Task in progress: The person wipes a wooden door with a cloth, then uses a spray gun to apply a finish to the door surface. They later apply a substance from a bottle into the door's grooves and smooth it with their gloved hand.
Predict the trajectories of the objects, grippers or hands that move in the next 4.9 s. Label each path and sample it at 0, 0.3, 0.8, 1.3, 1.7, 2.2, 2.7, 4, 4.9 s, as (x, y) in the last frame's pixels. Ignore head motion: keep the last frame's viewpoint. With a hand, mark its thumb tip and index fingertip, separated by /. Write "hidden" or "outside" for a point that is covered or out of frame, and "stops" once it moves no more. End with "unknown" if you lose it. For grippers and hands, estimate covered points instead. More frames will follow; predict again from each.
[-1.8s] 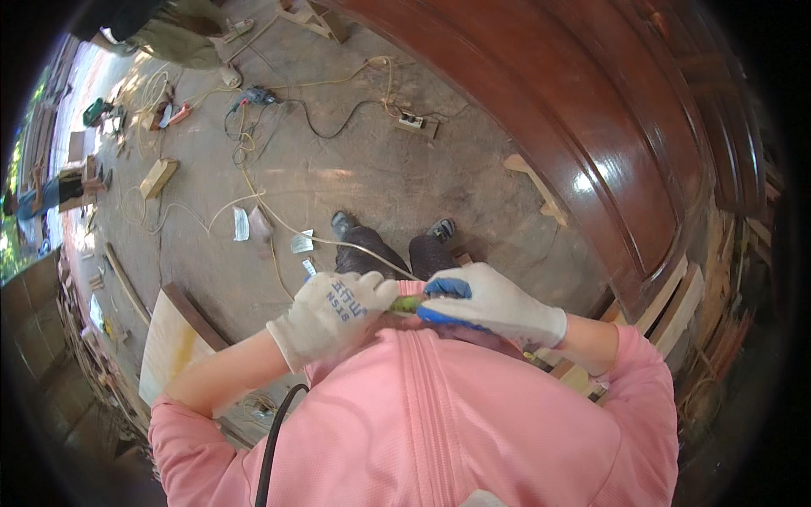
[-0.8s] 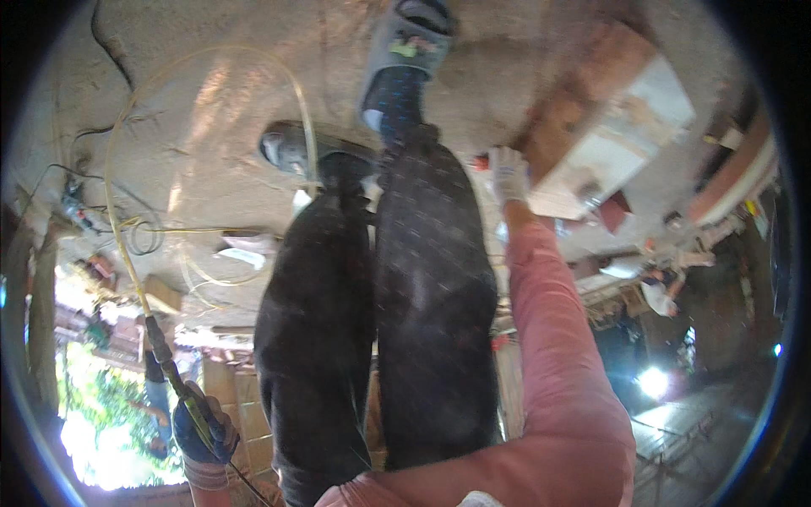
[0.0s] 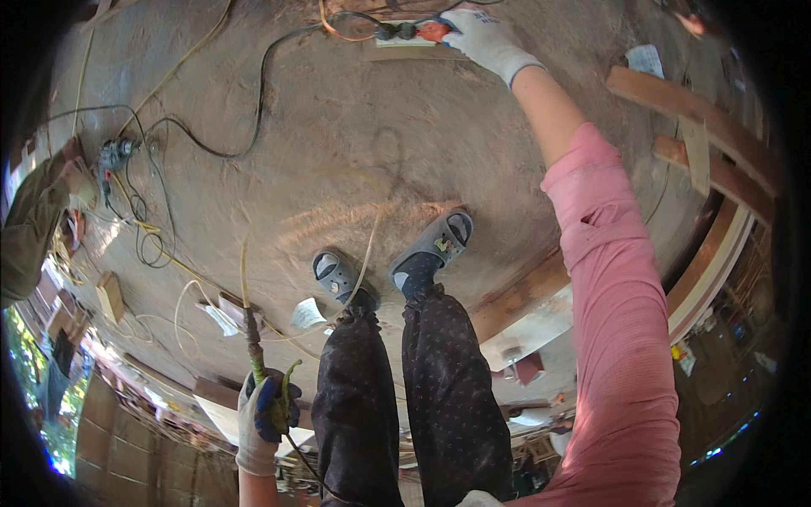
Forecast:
green air blow gun: (270, 399) (273, 407) (270, 407) (288, 433) outside hidden hidden (723, 388) (731, 370)
translucent yellowish air hose: (371, 234) (312, 181) (301, 177) (269, 378) outside outside hidden (538, 471) (631, 437)
left hand: (268, 377)/(277, 377) (270, 387)/(279, 386) (269, 383)/(279, 384) (301, 446)/(289, 431) outside unknown
right hand: (443, 34)/(444, 21) (460, 28)/(453, 16) (435, 37)/(439, 28) (418, 246)/(422, 173) outside unknown

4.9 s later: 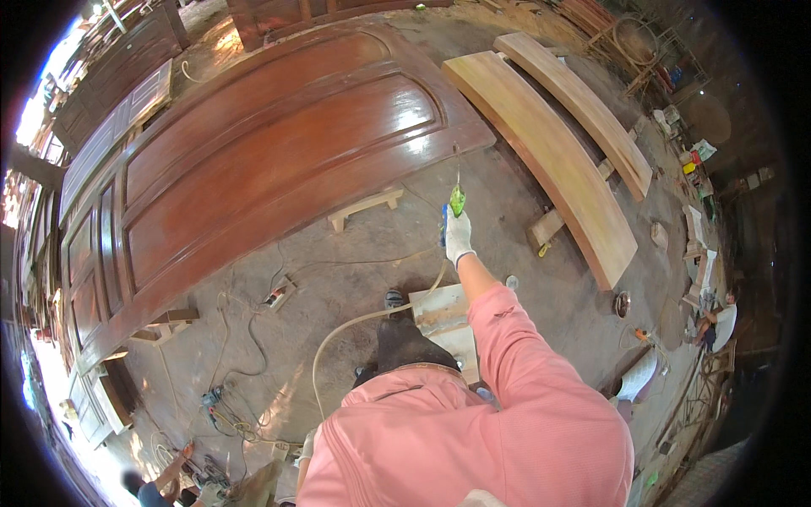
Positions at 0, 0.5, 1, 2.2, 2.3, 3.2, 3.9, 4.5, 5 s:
green air blow gun: (457, 200) (474, 191) (468, 167) (411, 84) (409, 79) (390, 47) (370, 54) (339, 84) (359, 144)
translucent yellowish air hose: (355, 322) (371, 287) (412, 298) (341, 179) (337, 165) (331, 131) (358, 154) (329, 191) (344, 267)
left hand: (331, 406)/(330, 406) (326, 390)/(325, 391) (328, 383)/(326, 385) (271, 260)/(276, 264) (267, 244)/(272, 253) (265, 242)/(268, 258) (294, 256)/(289, 260) (311, 302)/(300, 303) (302, 330)/(299, 330)
right hand: (446, 205)/(443, 213) (467, 197)/(465, 204) (463, 175)/(465, 181) (404, 90)/(406, 100) (401, 84)/(403, 94) (378, 52)/(380, 59) (364, 62)/(369, 69) (334, 93)/(340, 100) (358, 154)/(364, 162)

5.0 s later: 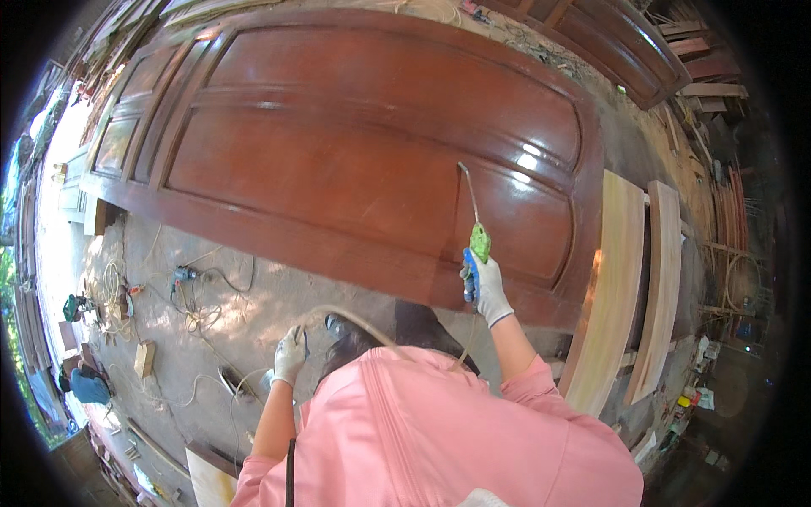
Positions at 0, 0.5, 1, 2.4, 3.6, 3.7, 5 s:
green air blow gun: (479, 242) (460, 344) (355, 287) (227, 176) (279, 69) (279, 69) (234, 47)
translucent yellowish air hose: (374, 332) (332, 355) (287, 369) (220, 312) (228, 158) (227, 158) (221, 142)
left hand: (300, 335)/(298, 329) (267, 371)/(267, 364) (255, 380)/(255, 374) (199, 306)/(199, 298) (182, 192)/(180, 173) stops
right hand: (470, 252)/(468, 262) (449, 351)/(448, 359) (350, 304)/(357, 302) (224, 187)/(232, 191) (270, 80)/(280, 83) (270, 79)/(279, 82) (230, 54)/(240, 55)

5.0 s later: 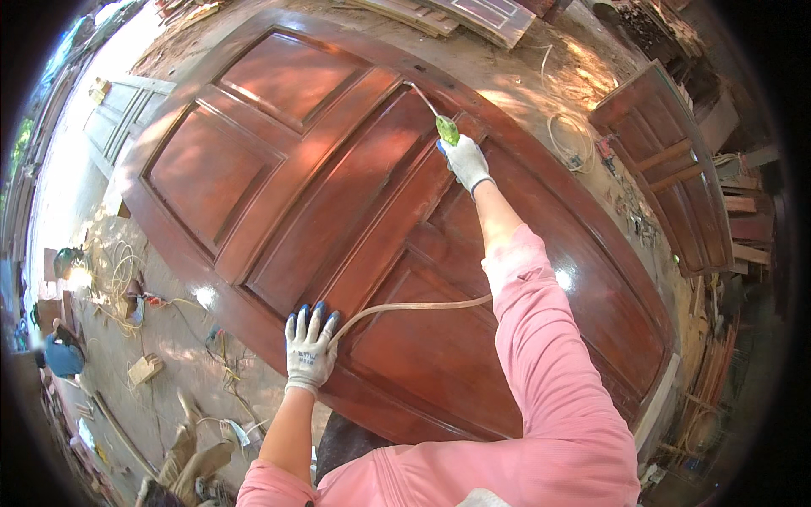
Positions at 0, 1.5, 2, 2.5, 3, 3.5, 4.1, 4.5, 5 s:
green air blow gun: (447, 131) (336, 329) (273, 287) (192, 207) (181, 196) (239, 139) (277, 94) (305, 61) (290, 76)
translucent yellowish air hose: (418, 305) (347, 421) (294, 433) (247, 366) (230, 346) (220, 305) (247, 280) (257, 245) (273, 266)
left hand: (333, 340)/(333, 313) (300, 357)/(296, 344) (241, 409)/(239, 399) (249, 456)/(253, 448) (253, 449)/(256, 440) (202, 403)/(207, 394) (216, 390)/(216, 377) (208, 388)/(207, 374) (195, 387)/(195, 379)
right hand: (440, 140)/(449, 149) (335, 342)/(348, 331) (273, 305)/(286, 296) (191, 225)/(207, 219) (179, 213)/(194, 209) (231, 154)/(246, 156) (268, 107)/(280, 113) (296, 72)/(311, 76) (288, 89)/(302, 95)

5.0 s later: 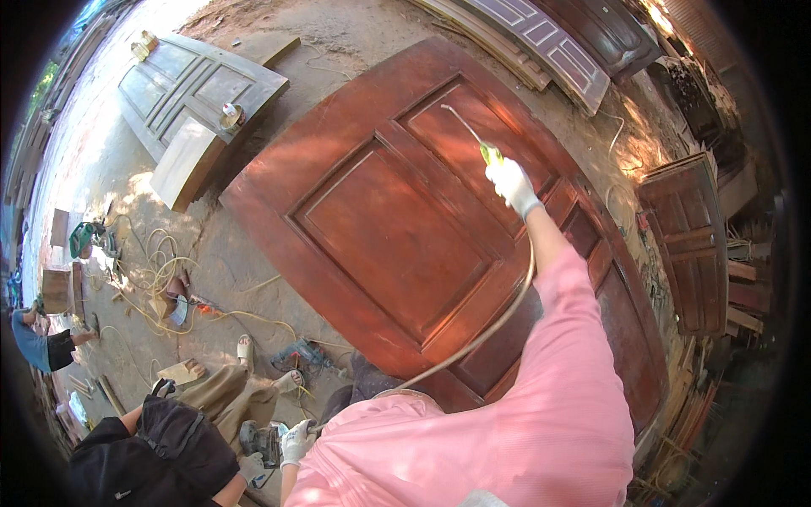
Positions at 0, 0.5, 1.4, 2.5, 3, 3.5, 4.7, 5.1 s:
green air blow gun: (490, 155) (551, 303) (556, 277) (422, 355) (523, 447) (522, 469) (566, 502) outside
translucent yellowish air hose: (469, 349) (474, 423) (472, 406) (405, 436) (419, 488) (413, 489) (520, 485) outside
left hand: (315, 432)/(311, 423) (306, 425)/(305, 416) (299, 421)/(298, 410) (312, 452)/(312, 443) (320, 470)/(320, 463) (355, 465)/(353, 457) (454, 469)/(450, 465) (454, 456)/(451, 449)
right hand: (490, 171)/(497, 179) (542, 312)/(542, 318) (549, 286)/(549, 292) (435, 354)/(435, 358) (505, 451)/(500, 453) (523, 472)/(515, 473) (566, 500)/(561, 500) outside

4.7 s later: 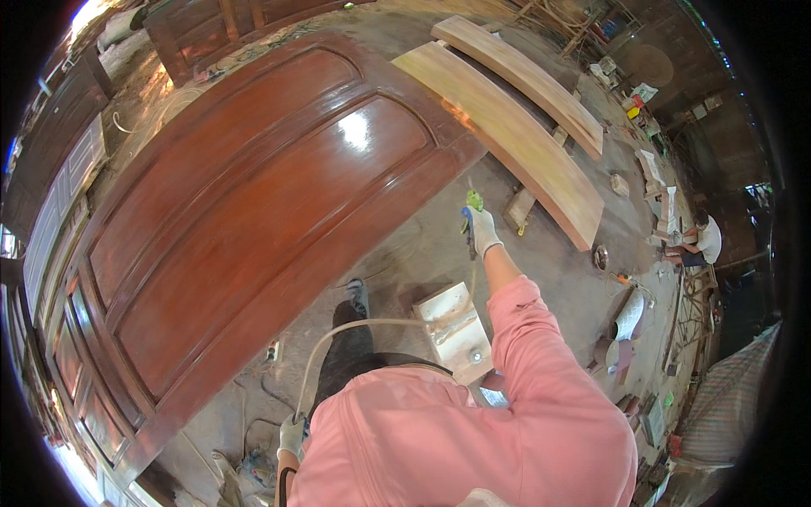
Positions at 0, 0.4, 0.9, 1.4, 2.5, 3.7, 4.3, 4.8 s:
green air blow gun: (474, 202) (495, 203) (424, 117) (396, 77) (346, 52) (405, 52) (437, 103) (452, 91)
translucent yellowish air hose: (367, 322) (473, 349) (443, 278) (509, 193) (464, 134) (484, 161) (499, 163) (476, 151)
left hand: (303, 415)/(303, 416) (326, 388)/(322, 386) (349, 334)/(349, 334) (450, 316)/(442, 316) (470, 213)/(461, 218) (511, 186)/(507, 194) (522, 184)/(515, 192) (517, 177)/(510, 188)
right hand: (468, 204)/(465, 213) (486, 209)/(488, 215) (424, 123)/(430, 129) (404, 81)/(405, 82) (353, 52)/(351, 52) (412, 53)/(407, 55) (448, 96)/(437, 97) (462, 86)/(451, 87)

